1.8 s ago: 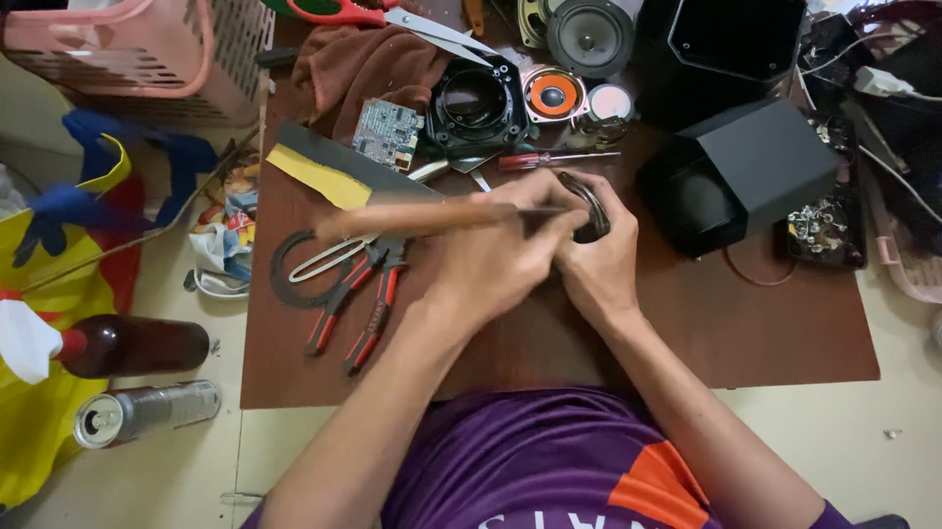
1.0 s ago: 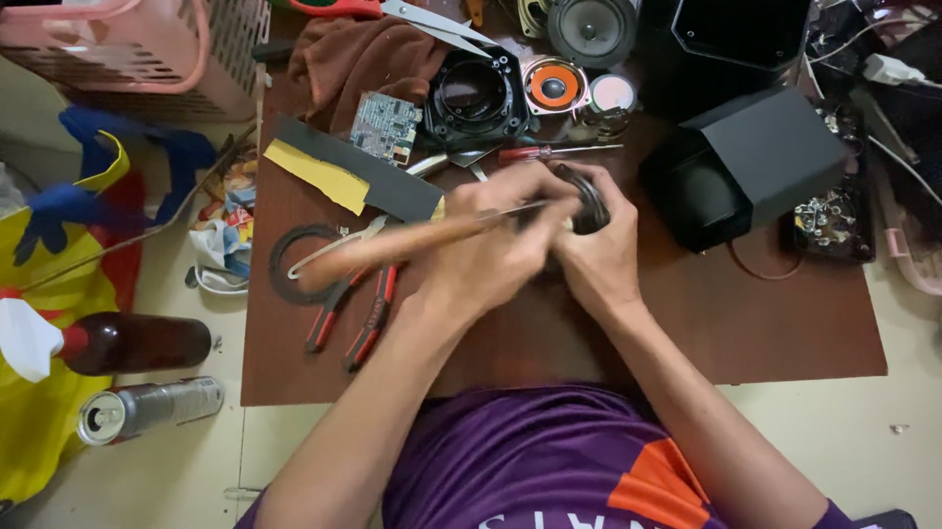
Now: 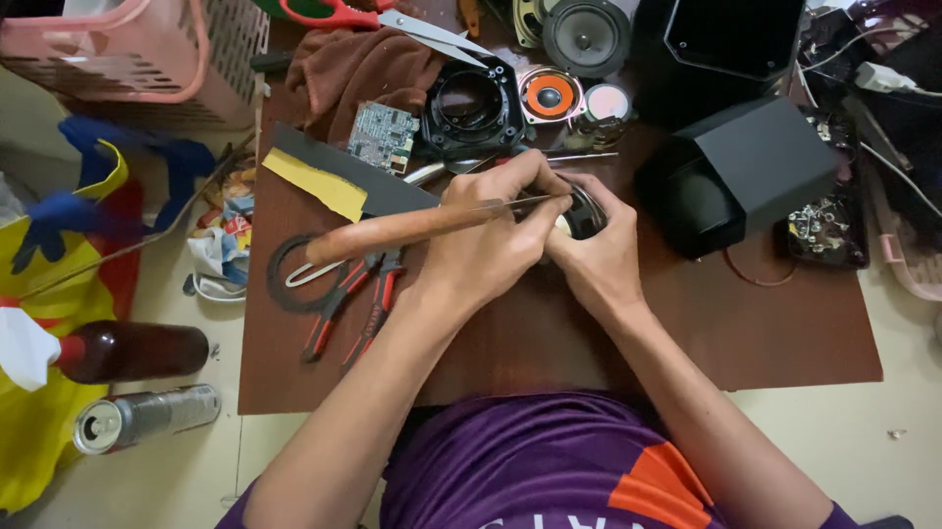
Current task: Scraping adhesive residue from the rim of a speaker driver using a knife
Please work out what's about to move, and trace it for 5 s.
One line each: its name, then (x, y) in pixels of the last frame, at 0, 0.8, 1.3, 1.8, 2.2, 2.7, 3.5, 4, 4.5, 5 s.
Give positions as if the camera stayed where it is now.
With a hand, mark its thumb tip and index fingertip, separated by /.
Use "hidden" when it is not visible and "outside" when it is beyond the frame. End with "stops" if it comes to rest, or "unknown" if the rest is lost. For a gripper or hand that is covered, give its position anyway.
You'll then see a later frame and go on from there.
wooden-handled knife: (456, 217) (445, 201) (452, 232) (450, 216) (450, 241) (453, 242) (483, 284) (446, 237) (484, 279) (444, 235)
left hand: (566, 200)/(565, 193) (560, 193)/(557, 187) (558, 205)/(557, 200) (578, 215)/(572, 209) (569, 208)/(568, 201) (568, 205)/(568, 200) (574, 220)/(571, 217) (563, 204)/(561, 201) (576, 222)/(571, 214) (564, 205)/(561, 203)

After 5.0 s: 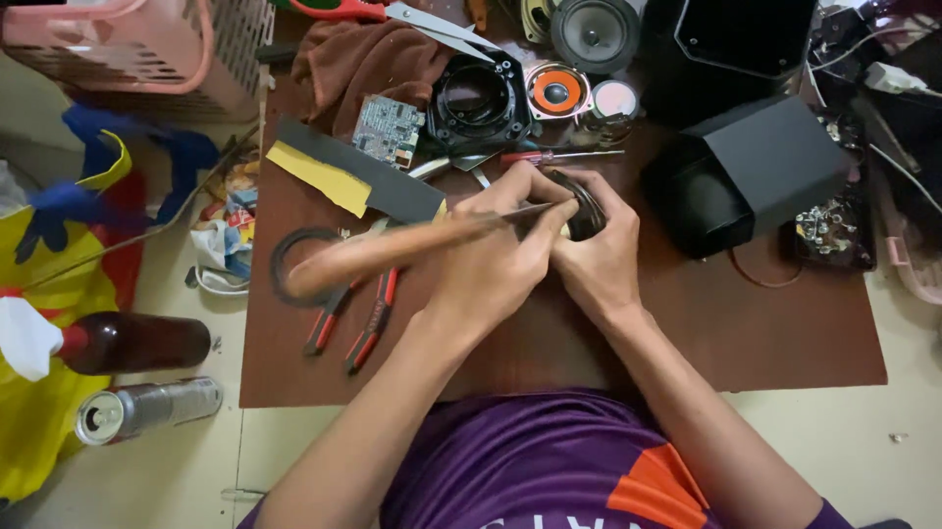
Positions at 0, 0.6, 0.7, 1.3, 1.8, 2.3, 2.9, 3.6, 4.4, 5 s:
wooden-handled knife: (449, 231) (485, 281) (463, 254) (486, 285) (472, 266) (476, 235) (465, 258) (381, 226) (502, 280) (424, 231)
black speaker driver with silver magnet: (580, 212) (588, 210) (586, 209) (583, 220) (585, 218) (589, 212) (577, 215) (555, 219) (584, 221) (568, 225)
left hand: (571, 203)/(568, 200) (585, 231)/(584, 221) (583, 213)/(579, 214) (572, 218)/(567, 211) (579, 218)/(573, 209) (588, 217)/(583, 214) (565, 206)/(563, 197) (519, 188)/(508, 188) (584, 207)/(576, 202) (550, 197)/(542, 196)
right hand: (542, 214)/(544, 167) (538, 220)/(549, 169) (551, 215)/(548, 170) (534, 220)/(544, 171) (542, 222)/(544, 172) (540, 218)/(549, 172) (537, 217)/(544, 169) (573, 161)/(558, 189) (615, 189)/(571, 194) (593, 180)/(580, 221)

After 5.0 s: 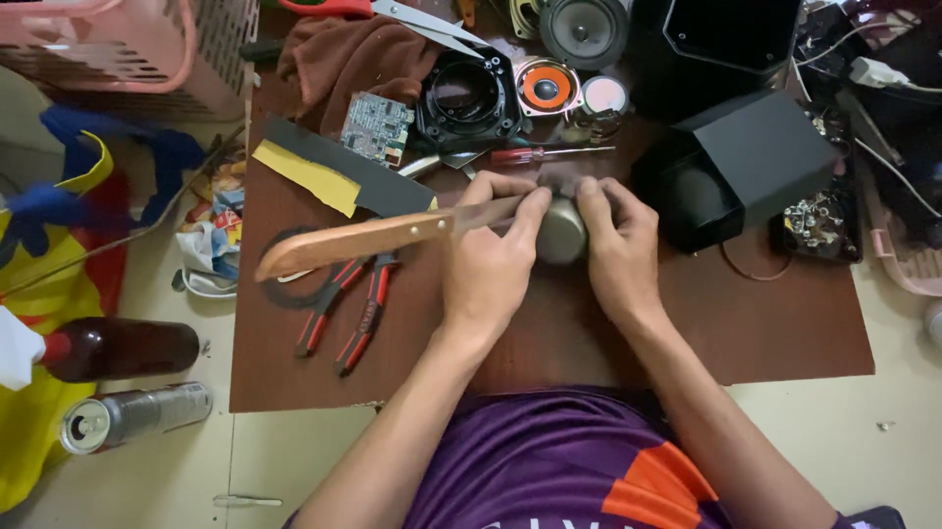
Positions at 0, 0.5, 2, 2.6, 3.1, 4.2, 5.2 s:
wooden-handled knife: (415, 229) (412, 252) (445, 271) (424, 186) (423, 144) (484, 279) (486, 304)
black speaker driver with silver magnet: (561, 222) (564, 223) (587, 221) (587, 218) (588, 219) (597, 226) (580, 233)
left hand: (542, 194)/(534, 192) (526, 220)/(522, 216) (560, 219)/(550, 217) (557, 202)/(546, 196) (557, 198)/(550, 187) (581, 207)/(573, 205) (567, 211)/(558, 214)
right hand: (585, 176)/(572, 218) (560, 202)/(579, 184) (546, 243)/(602, 173) (545, 243)/(593, 186) (542, 246)/(594, 188) (564, 230)/(623, 180) (558, 236)/(590, 213)

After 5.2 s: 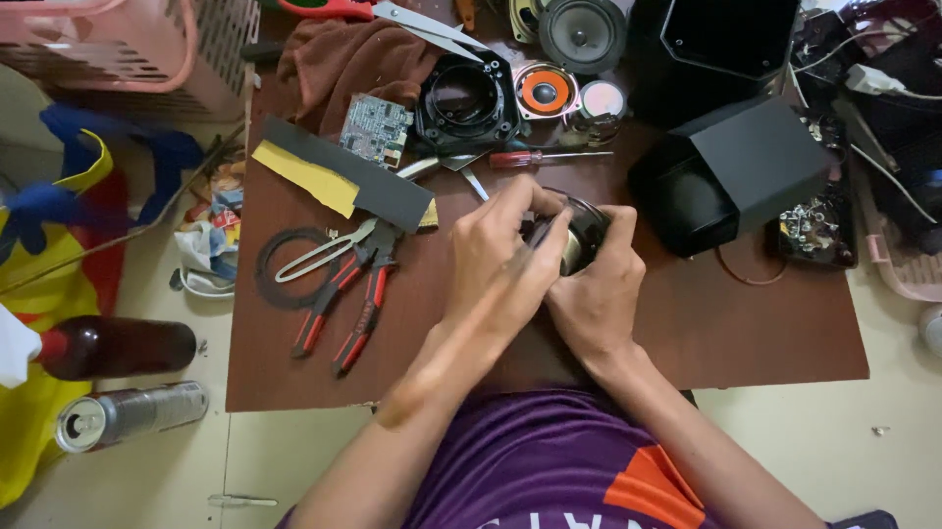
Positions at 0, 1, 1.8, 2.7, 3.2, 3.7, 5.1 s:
wooden-handled knife: (483, 306) (481, 329) (449, 268) (434, 249) (453, 289) (453, 292) (456, 302)
left hand: (564, 215)/(555, 217) (560, 223)/(551, 222) (560, 216)/(547, 213) (551, 208)/(537, 211) (546, 207)/(536, 219) (545, 208)/(535, 218) (561, 211)/(546, 221)
right hand: (555, 238)/(588, 216) (551, 242)/(587, 234) (549, 248)/(591, 232) (542, 249)/(588, 230) (537, 254)/(587, 232) (547, 250)/(587, 231) (551, 247)/(591, 227)

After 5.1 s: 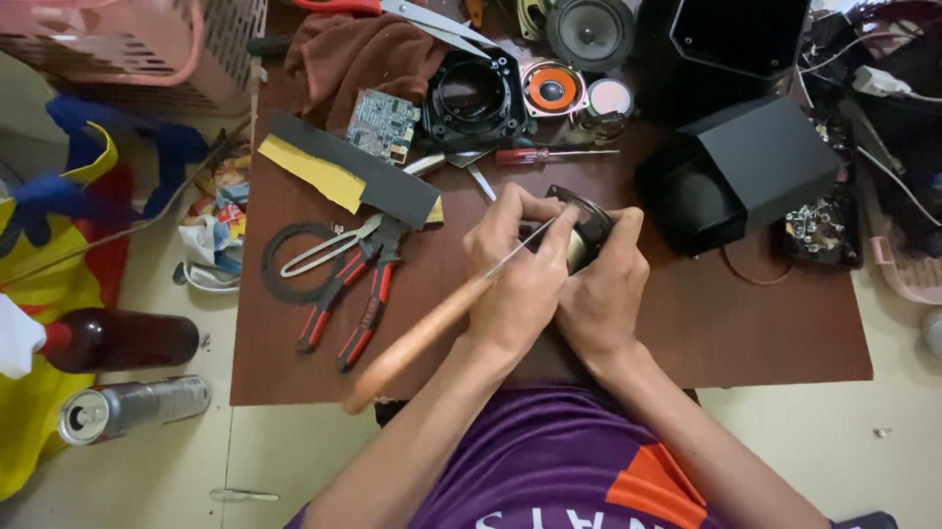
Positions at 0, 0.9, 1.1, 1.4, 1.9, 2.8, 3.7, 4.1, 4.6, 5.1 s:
wooden-handled knife: (462, 298) (459, 295) (457, 291) (461, 305) (464, 311) (454, 307) (451, 307) (425, 255) (441, 252) (446, 250)
left hand: (569, 209)/(554, 218) (573, 211)/(558, 220) (554, 206)/(544, 216) (566, 210)/(551, 218) (562, 209)/(550, 220) (554, 207)/(542, 219) (561, 202)/(543, 216) (554, 199)/(540, 197) (549, 198)/(540, 194) (567, 201)/(552, 203)
right hand: (557, 245)/(598, 226) (566, 241)/(597, 228) (552, 248)/(595, 227) (562, 245)/(597, 229) (556, 248)/(595, 225) (545, 247)/(594, 224) (540, 249)/(594, 217) (526, 249)/(571, 198) (536, 252)/(578, 221) (538, 252)/(581, 226)

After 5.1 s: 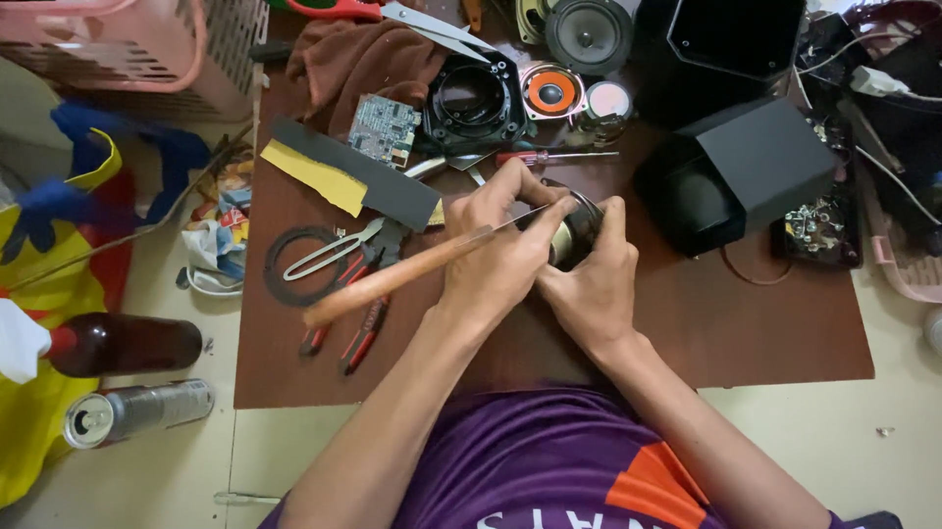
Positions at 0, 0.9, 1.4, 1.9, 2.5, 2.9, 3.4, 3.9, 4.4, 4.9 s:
wooden-handled knife: (447, 251) (441, 256) (439, 259) (452, 268) (447, 286) (447, 271) (447, 271) (439, 271) (456, 285) (460, 309)
left hand: (566, 201)/(552, 204) (562, 201)/(547, 204) (561, 198)/(545, 202) (586, 222)/(569, 218) (567, 201)/(549, 207) (576, 205)/(557, 209) (574, 202)/(555, 206) (555, 197)/(541, 203) (585, 214)/(565, 219) (569, 203)/(554, 216)

